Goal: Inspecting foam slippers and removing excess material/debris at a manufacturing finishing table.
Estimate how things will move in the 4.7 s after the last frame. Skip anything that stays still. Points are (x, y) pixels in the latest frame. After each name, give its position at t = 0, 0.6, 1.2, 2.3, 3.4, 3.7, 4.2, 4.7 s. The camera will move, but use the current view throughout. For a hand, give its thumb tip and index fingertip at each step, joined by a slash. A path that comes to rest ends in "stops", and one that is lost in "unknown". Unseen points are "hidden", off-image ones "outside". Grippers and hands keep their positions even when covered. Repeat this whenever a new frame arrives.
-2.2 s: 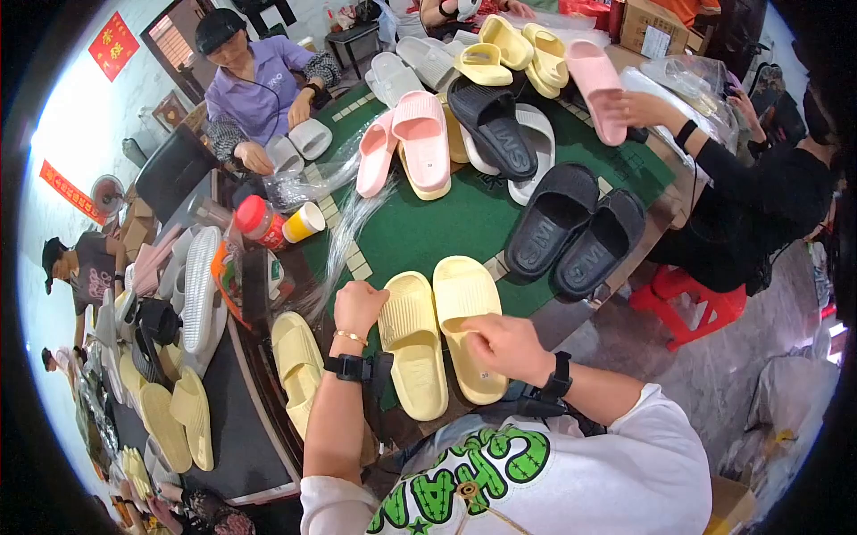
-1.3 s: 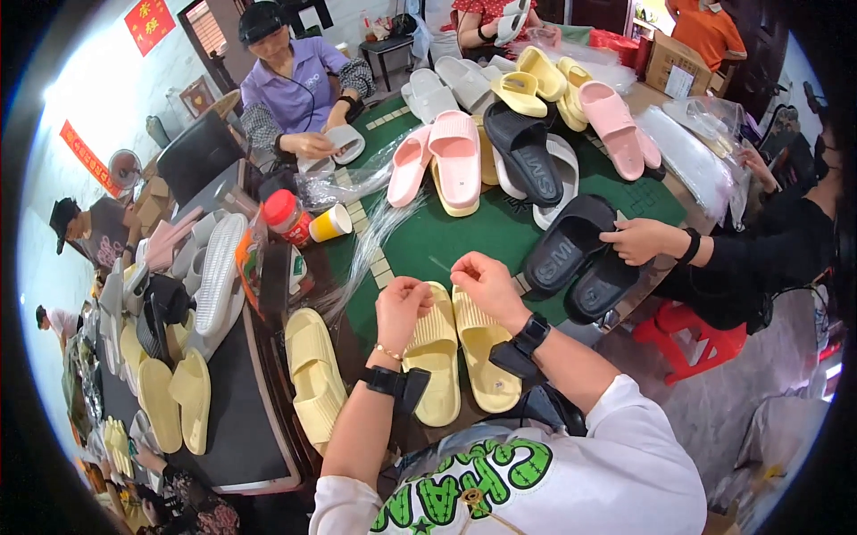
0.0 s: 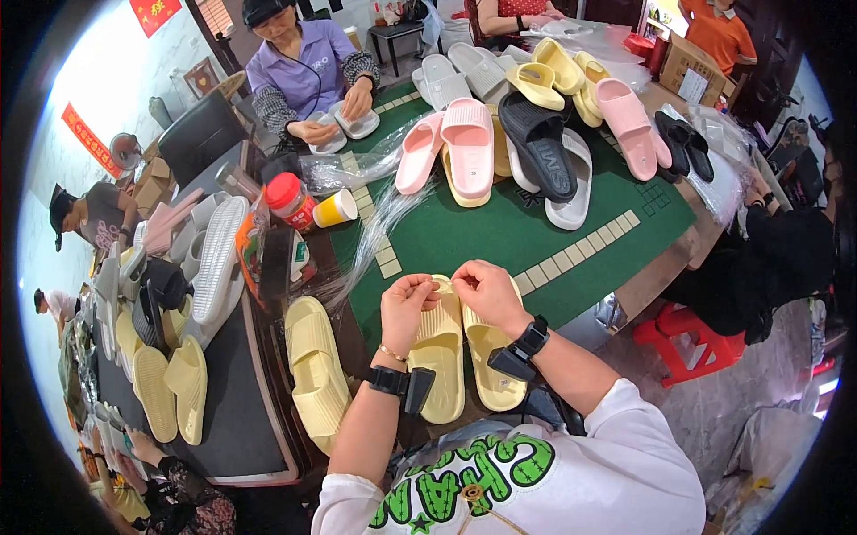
yellow foam slipper: (493, 348) (493, 348) (493, 348) (511, 325) (639, 244) stops
yellow foam slipper: (313, 358) (313, 358) (313, 358) (316, 357) (443, 343) (491, 273) (457, 286) (459, 285)
yellow foam slipper: (323, 405) (323, 405) (323, 405) (335, 411) (415, 405) (425, 382) (451, 359) (454, 349)
clear plastic loop tie: (446, 281) (446, 281) (447, 283) (472, 265) hidden hidden hidden hidden
left hand: (426, 282)/(431, 279) (429, 284)/(433, 282) (438, 288)/(440, 284) (331, 394)/(319, 367) (402, 443)/(407, 425) (408, 433)/(412, 417) (438, 356)/(434, 326) (442, 317)/(446, 310)
right hand: (458, 281)/(459, 281) (459, 282)/(460, 281) (456, 283)/(458, 283) (529, 310)/(514, 277) (468, 298)/(464, 290) (531, 254)/(527, 254) (530, 290)/(539, 271) unknown

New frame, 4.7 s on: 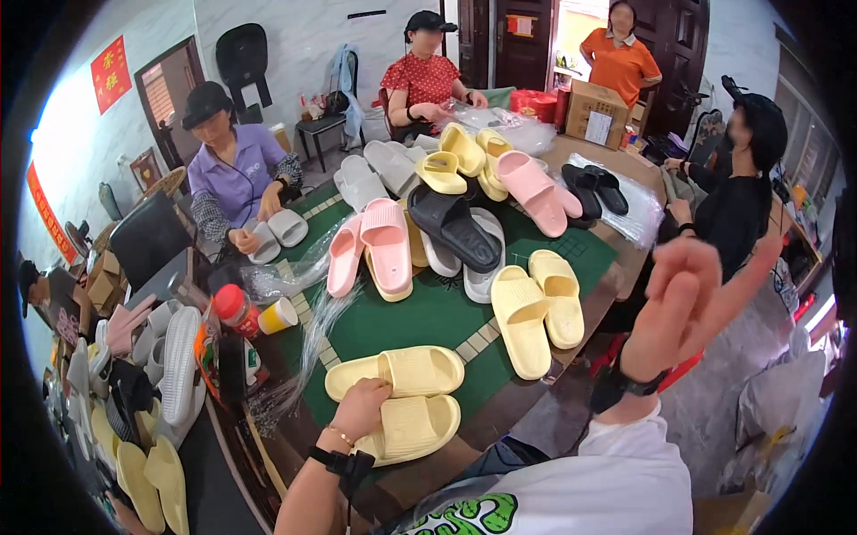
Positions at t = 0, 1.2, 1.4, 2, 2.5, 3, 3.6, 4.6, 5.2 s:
yellow foam slipper: (396, 372) (361, 440) stops
clear plastic loop tie: hidden hidden hidden hidden hidden hidden (285, 371) (216, 363) (246, 382)
left hand: (388, 402)/(390, 395) (304, 373)/(300, 371) (306, 381)/(298, 377) (287, 371)/(287, 373) (295, 368)/(295, 369) (291, 374)/(291, 374) (267, 362)/(269, 365) (193, 361)/(197, 361) (228, 376)/(228, 382)
right hand: (684, 278)/(761, 240) (431, 399)/(414, 369) (421, 409)/(406, 379) stops

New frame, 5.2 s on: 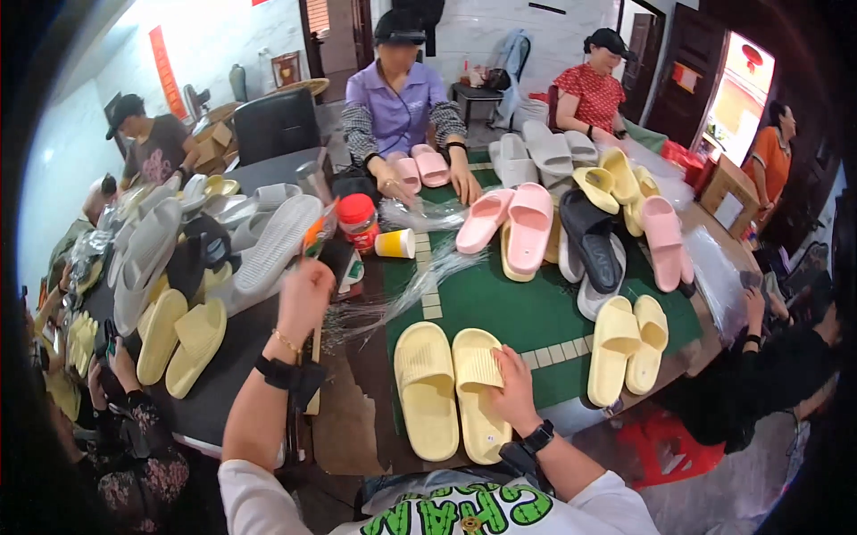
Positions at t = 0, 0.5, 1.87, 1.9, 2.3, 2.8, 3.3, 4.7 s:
clear plastic loop tie: (341, 290) (326, 308) (464, 470) (465, 470) (464, 459) (454, 408) (448, 433) (446, 424)
left hand: (326, 277)/(324, 282) (305, 297)/(306, 294) (429, 487)/(439, 479) (429, 488)/(440, 478) (429, 476)/(438, 465) (429, 421)/(434, 414) (427, 430)/(435, 422) (421, 424)/(428, 416)
right hand: (494, 385)/(495, 350) (491, 386)/(496, 350) (492, 482)/(490, 476) (494, 483)/(491, 476) (487, 473)/(487, 468) (474, 418)/(473, 411) (458, 447)/(456, 457) (464, 429)/(456, 439)

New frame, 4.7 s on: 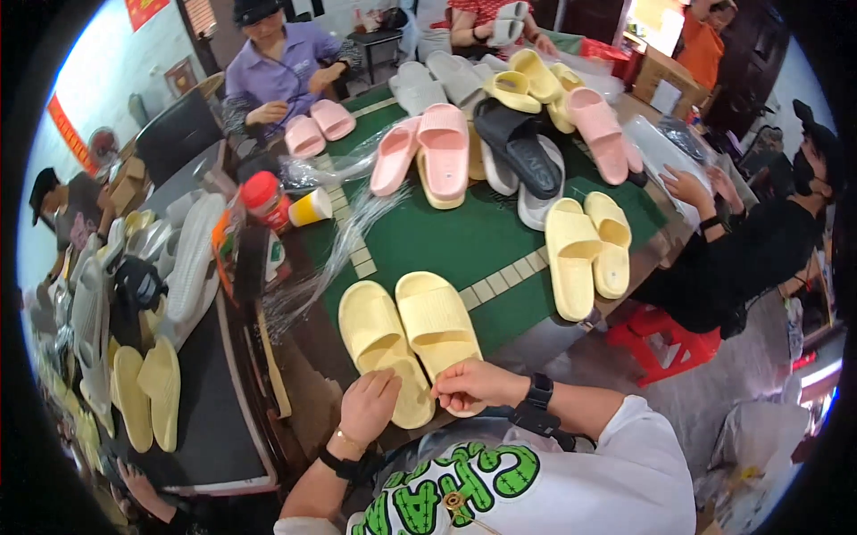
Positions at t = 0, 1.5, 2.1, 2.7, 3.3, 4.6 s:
clear plastic loop tie: (418, 384) (381, 284) (386, 291) (378, 299) (375, 300) (397, 296)
left hand: (394, 391)/(397, 381) (350, 296)/(343, 285) (375, 296)/(374, 292) (369, 305)/(370, 300) (371, 305)/(369, 303) (394, 299)/(395, 292)
right hand: (438, 384)/(434, 397) (415, 273)/(414, 269) (402, 292)/(397, 286) (388, 304)/(387, 298) (385, 301)/(388, 298) (404, 297)/(400, 294)

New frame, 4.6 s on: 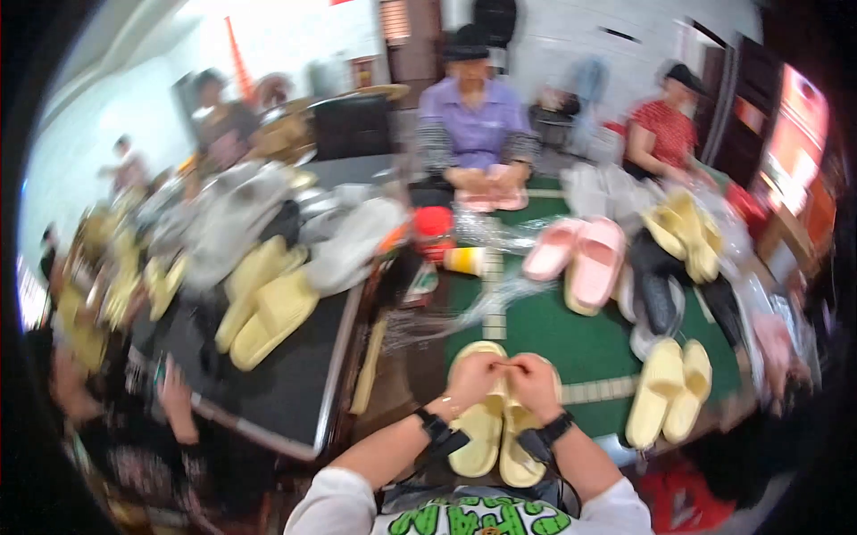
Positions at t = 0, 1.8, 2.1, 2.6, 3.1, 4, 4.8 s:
yellow foam slipper: (478, 415) (674, 327) stops
yellow foam slipper: (524, 425) (701, 338) (689, 339) stops
gray foam slipper: hidden (304, 182) (453, 402) (549, 353) (555, 346) (479, 416) (479, 416)
gray foam slipper: hidden (264, 226) (487, 437) (523, 406) (501, 375) (539, 420) (532, 418)
left hand: (502, 367)/(504, 361) (199, 280)/(195, 259) (410, 351)/(424, 337) (469, 379)/(467, 338) (460, 409)/(462, 383) (452, 380)/(448, 362) (424, 301)/(422, 304)
right hand: (511, 368)/(508, 365) (676, 335)/(698, 313) (567, 397)/(583, 339) (570, 350)/(571, 332) (620, 351)/(599, 335) (777, 323)/(793, 309) (518, 399)/(525, 373)

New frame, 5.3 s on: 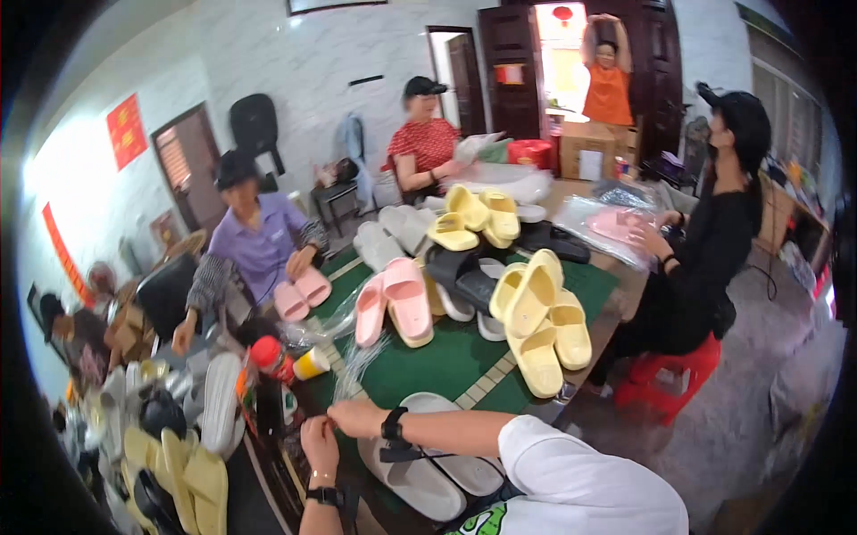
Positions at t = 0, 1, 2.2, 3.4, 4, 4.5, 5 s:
clear plastic loop tie: (331, 417) (333, 415) (428, 437) (431, 455) (435, 457) (441, 443) (427, 428)
left hand: (327, 425)/(327, 423) (327, 429)/(316, 423) (400, 461)/(401, 457) (423, 489)/(425, 481) (435, 500)/(441, 485) (431, 476)/(428, 467) (429, 473)/(428, 467)
right hand: (338, 421)/(337, 420) (357, 392)/(361, 401) (458, 406)/(459, 424) (457, 434)/(448, 445) (455, 436)/(442, 435) (466, 430)/(458, 431) (435, 396)/(442, 387)

